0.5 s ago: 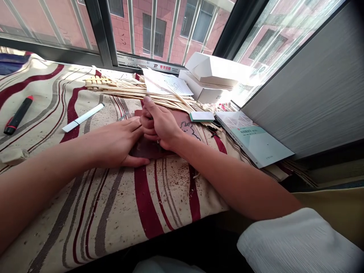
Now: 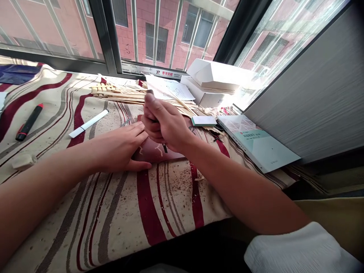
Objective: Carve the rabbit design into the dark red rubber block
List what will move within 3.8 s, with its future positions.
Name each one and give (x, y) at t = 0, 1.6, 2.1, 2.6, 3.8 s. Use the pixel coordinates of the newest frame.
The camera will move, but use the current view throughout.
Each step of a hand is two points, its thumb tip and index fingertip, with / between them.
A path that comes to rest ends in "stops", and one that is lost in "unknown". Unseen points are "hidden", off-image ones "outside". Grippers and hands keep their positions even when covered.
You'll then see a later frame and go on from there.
dark slim carving tool: (158, 124) (148, 130) (161, 129) (157, 126) hidden
right hand: (141, 81)/(157, 115) (124, 105)/(144, 131) (153, 97)/(159, 120) (140, 85)/(156, 118) unknown

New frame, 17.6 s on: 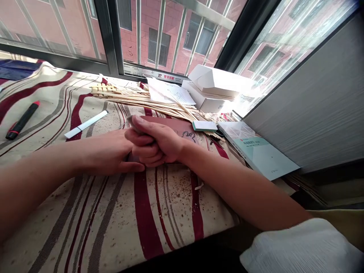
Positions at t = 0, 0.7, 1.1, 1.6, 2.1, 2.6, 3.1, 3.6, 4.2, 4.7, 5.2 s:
dark slim carving tool: (147, 139) (136, 134) (140, 133) (134, 141) (142, 136) (145, 136) (161, 124) (156, 126) (145, 132) (143, 133) (144, 130)
left hand: (144, 165)/(148, 158) (145, 166)/(147, 156) (146, 166)/(145, 156) (145, 165)/(146, 160) (143, 163)/(142, 161) (143, 167)/(148, 160) (144, 165)/(146, 141) (148, 167)/(144, 151) (143, 163)/(145, 154) (143, 164)/(148, 153) (146, 165)/(148, 148)
right hand: (132, 100)/(148, 135) (108, 105)/(137, 135) (117, 106)/(139, 132) (110, 110)/(137, 139) (121, 113)/(140, 136) (120, 111)/(142, 139) (151, 84)/(147, 120) (142, 89)/(155, 122) (117, 95)/(142, 131) (109, 101)/(137, 135) (112, 104)/(137, 131)

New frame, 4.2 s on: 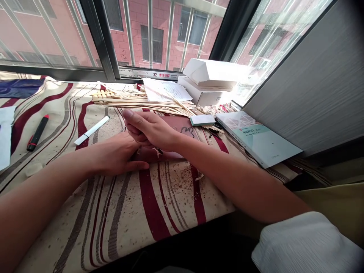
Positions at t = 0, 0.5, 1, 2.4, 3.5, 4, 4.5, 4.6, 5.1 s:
dark slim carving tool: (143, 133) (141, 133) (142, 130) (145, 132) (159, 121) (148, 129) (144, 131) (142, 132) (157, 127)
left hand: (146, 161)/(147, 153) (146, 161)/(150, 151) (149, 163)/(149, 147) (151, 165)/(151, 147) (151, 163)/(149, 136) (152, 164)/(150, 145) (153, 163)/(152, 139) (152, 163)/(154, 148) (154, 163)/(150, 134)
right hand: (113, 103)/(140, 132) (107, 109)/(136, 136) (111, 111)/(136, 132) (126, 101)/(144, 128) (142, 87)/(157, 116) (126, 102)/(145, 126) unknown

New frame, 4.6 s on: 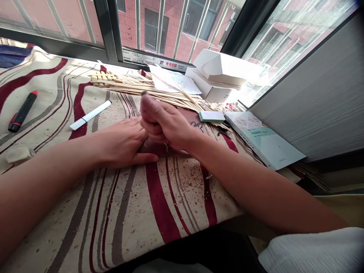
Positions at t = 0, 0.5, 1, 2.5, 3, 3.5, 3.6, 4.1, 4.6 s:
dark slim carving tool: (155, 120) (169, 117) (179, 110) (151, 123) (155, 123) (166, 120) (167, 118) (180, 122) (190, 110)
left hand: (160, 157)/(159, 140) (160, 157)/(155, 125) (159, 157)/(153, 125) (160, 156)/(158, 141) (161, 156)/(161, 135) unknown
right hand: (127, 87)/(150, 119) (165, 83)/(170, 110) (180, 61)/(177, 104) (122, 91)/(144, 120) (125, 90)/(147, 120) (161, 81)/(167, 108) (160, 80)/(167, 109) (179, 85)/(180, 109) (192, 34)/(188, 99)

